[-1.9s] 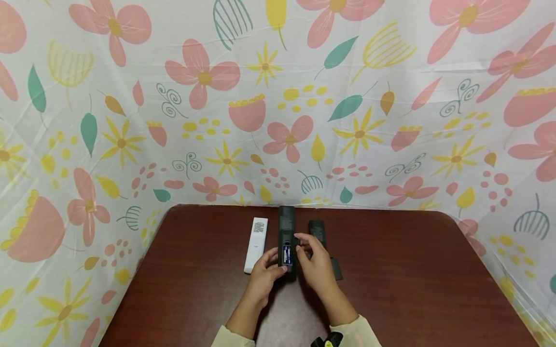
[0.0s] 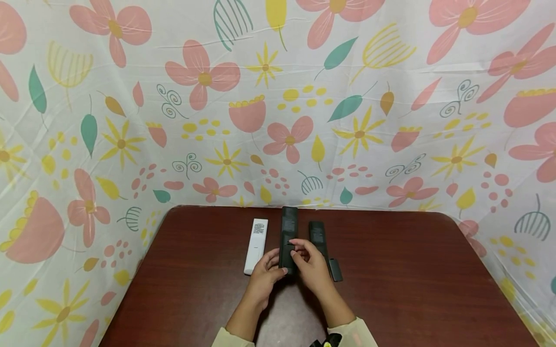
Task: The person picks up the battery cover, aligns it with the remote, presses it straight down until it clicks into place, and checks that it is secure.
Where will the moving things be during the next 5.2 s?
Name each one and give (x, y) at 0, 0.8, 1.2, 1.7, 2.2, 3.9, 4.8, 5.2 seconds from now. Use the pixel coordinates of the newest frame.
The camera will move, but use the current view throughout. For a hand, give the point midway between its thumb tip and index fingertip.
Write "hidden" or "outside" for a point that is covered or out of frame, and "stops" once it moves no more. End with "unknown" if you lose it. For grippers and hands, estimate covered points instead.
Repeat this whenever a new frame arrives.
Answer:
right hand: (300, 247) (299, 247) (300, 248) (307, 240) (309, 239) (309, 240) (307, 242) (305, 244)

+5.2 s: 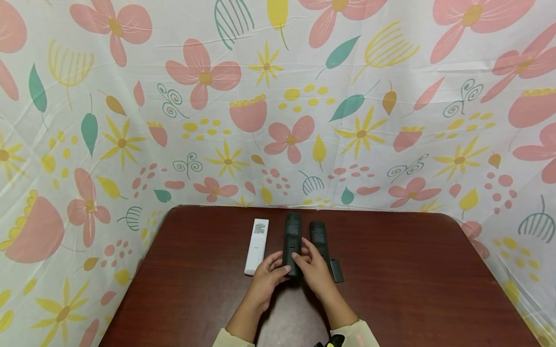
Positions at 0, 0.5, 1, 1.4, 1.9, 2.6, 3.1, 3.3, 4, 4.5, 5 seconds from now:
right hand: (306, 244) (304, 248) (303, 251) (302, 253) (302, 255) (299, 258) (299, 259) (298, 260) (298, 259) (299, 257) (303, 252)

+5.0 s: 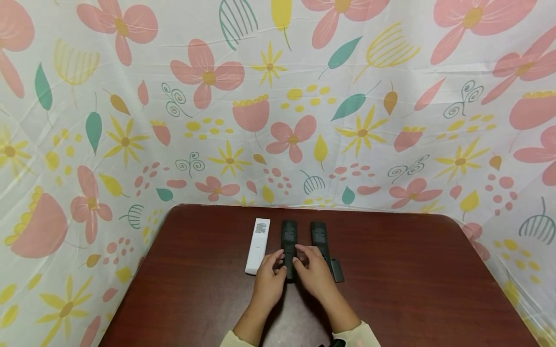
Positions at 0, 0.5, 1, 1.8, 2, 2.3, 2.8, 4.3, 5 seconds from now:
left hand: (293, 258) (300, 260) (310, 266) (321, 272) (323, 273) (324, 273) (327, 274) (325, 267) (328, 265)
right hand: (304, 251) (312, 251) (321, 252) (343, 255) (346, 256) (347, 261) (344, 262) stops

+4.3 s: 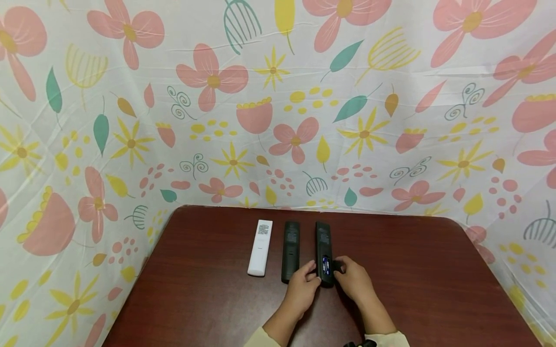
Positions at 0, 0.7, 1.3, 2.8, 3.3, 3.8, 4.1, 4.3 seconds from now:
black remote control: (324, 253) (324, 252) (322, 252) (316, 244) (308, 242) (305, 241) stops
black battery cover: (338, 266) (339, 267) (337, 267) (334, 254) (328, 249) (319, 247) (314, 247) (311, 247)
left hand: (327, 269) (330, 267) (329, 267) (320, 261) (313, 259) (309, 258) stops
right hand: (345, 266) (345, 266) (344, 267) (342, 249) (335, 247) (326, 244) (322, 243) (319, 242)

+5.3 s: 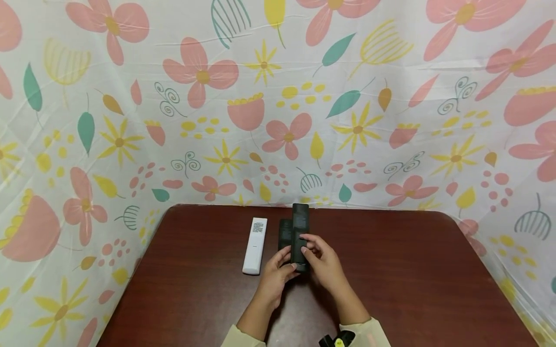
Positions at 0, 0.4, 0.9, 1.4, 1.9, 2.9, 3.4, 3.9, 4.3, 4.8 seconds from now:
right hand: (310, 242) (310, 242) (310, 243) (309, 243) (310, 243) (310, 244) (310, 243) (314, 241) (317, 238) (319, 234)

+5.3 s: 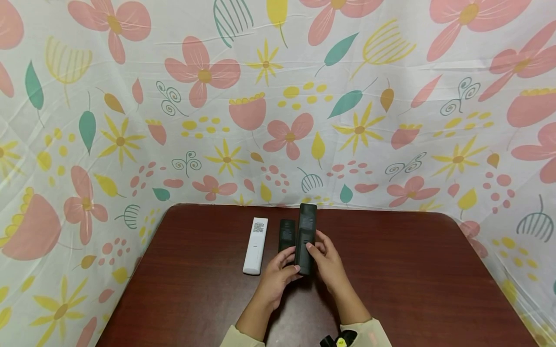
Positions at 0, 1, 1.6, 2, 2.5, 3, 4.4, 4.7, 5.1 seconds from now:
right hand: (320, 236) (311, 240) (310, 241) (309, 241) (309, 240) (310, 240) (318, 239) (320, 239) (323, 239)

